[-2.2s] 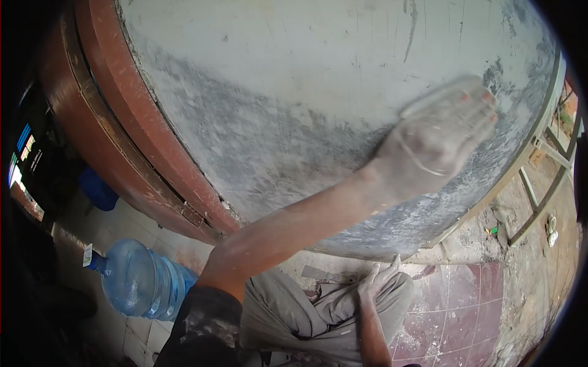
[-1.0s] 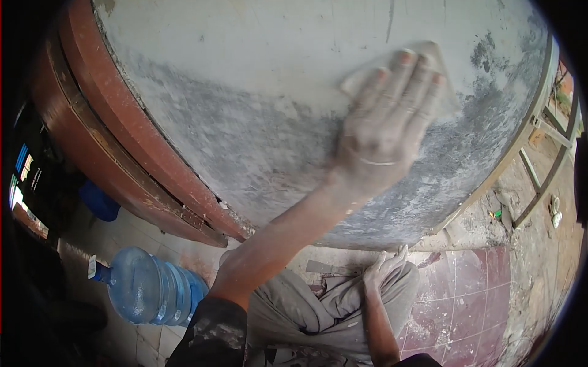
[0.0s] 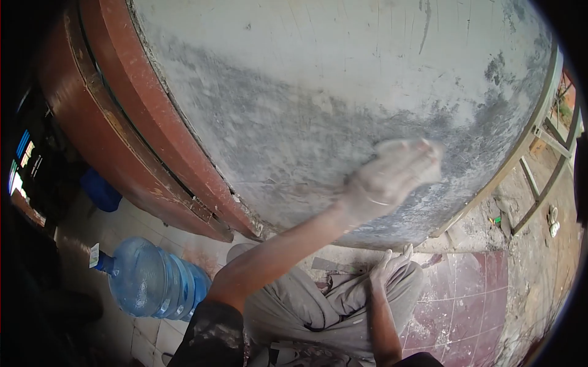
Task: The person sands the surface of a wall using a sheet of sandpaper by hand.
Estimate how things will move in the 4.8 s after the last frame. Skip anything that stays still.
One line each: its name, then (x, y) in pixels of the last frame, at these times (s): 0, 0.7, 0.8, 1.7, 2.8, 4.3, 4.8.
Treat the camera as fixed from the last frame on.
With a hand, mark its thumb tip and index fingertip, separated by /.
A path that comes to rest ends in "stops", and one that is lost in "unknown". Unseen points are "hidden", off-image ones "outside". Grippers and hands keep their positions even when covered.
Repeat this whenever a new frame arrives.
sandpaper sheet: (412, 160) (251, 90) (383, 93) (410, 101) (462, 150) (339, 200) (397, 104)
left hand: (411, 174)/(433, 159) (281, 99)/(252, 73) (399, 118)/(407, 89) (420, 124)/(441, 98) (461, 178)/(476, 155) (314, 195)/(322, 184) (280, 186)/(262, 155)
right hand: (389, 251)/(412, 247) (393, 247)/(411, 244) (394, 248)/(413, 244) (405, 250)/(419, 248) (391, 253)/(403, 244) (338, 211)/(343, 200) (385, 121)/(388, 88)

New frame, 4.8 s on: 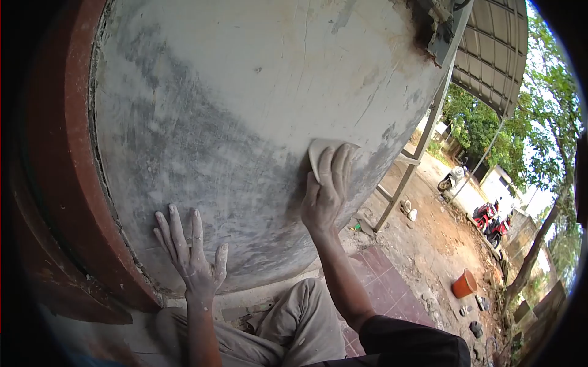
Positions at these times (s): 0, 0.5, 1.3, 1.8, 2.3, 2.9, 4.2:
sandpaper sheet: (331, 158) (331, 168) (369, 149) (324, 159) (361, 153) (352, 157) (289, 133)
left hand: (224, 242)/(194, 210) (219, 245)/(201, 228) (217, 253)/(201, 237) (217, 255)/(204, 239) unknown
right hand: (318, 170)/(327, 147) (330, 178)/(329, 158) (350, 160)/(360, 142) (317, 171)/(324, 151) (342, 163)/(353, 147) (335, 170)/(346, 153) (254, 150)/(303, 134)

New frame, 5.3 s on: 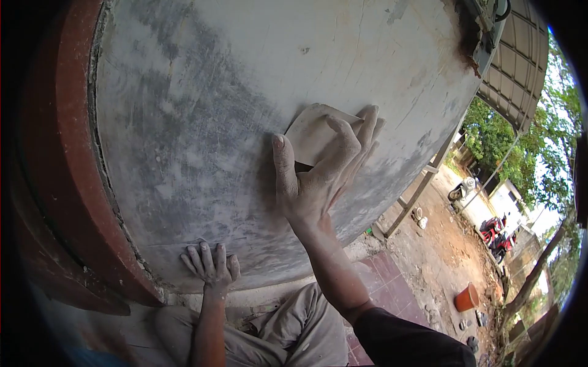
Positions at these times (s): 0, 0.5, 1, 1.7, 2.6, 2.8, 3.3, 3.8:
sandpaper sheet: (318, 135) (357, 145) (369, 162) (373, 162) (399, 142) (393, 143) (360, 147) (410, 150)
right hand: (262, 148)/(324, 110) (316, 149)/(362, 116) (346, 160)/(385, 137) (348, 158)/(386, 139) (375, 132)/(378, 134) (371, 134)/(376, 139) (338, 147)/(344, 153) (394, 136)/(391, 143)

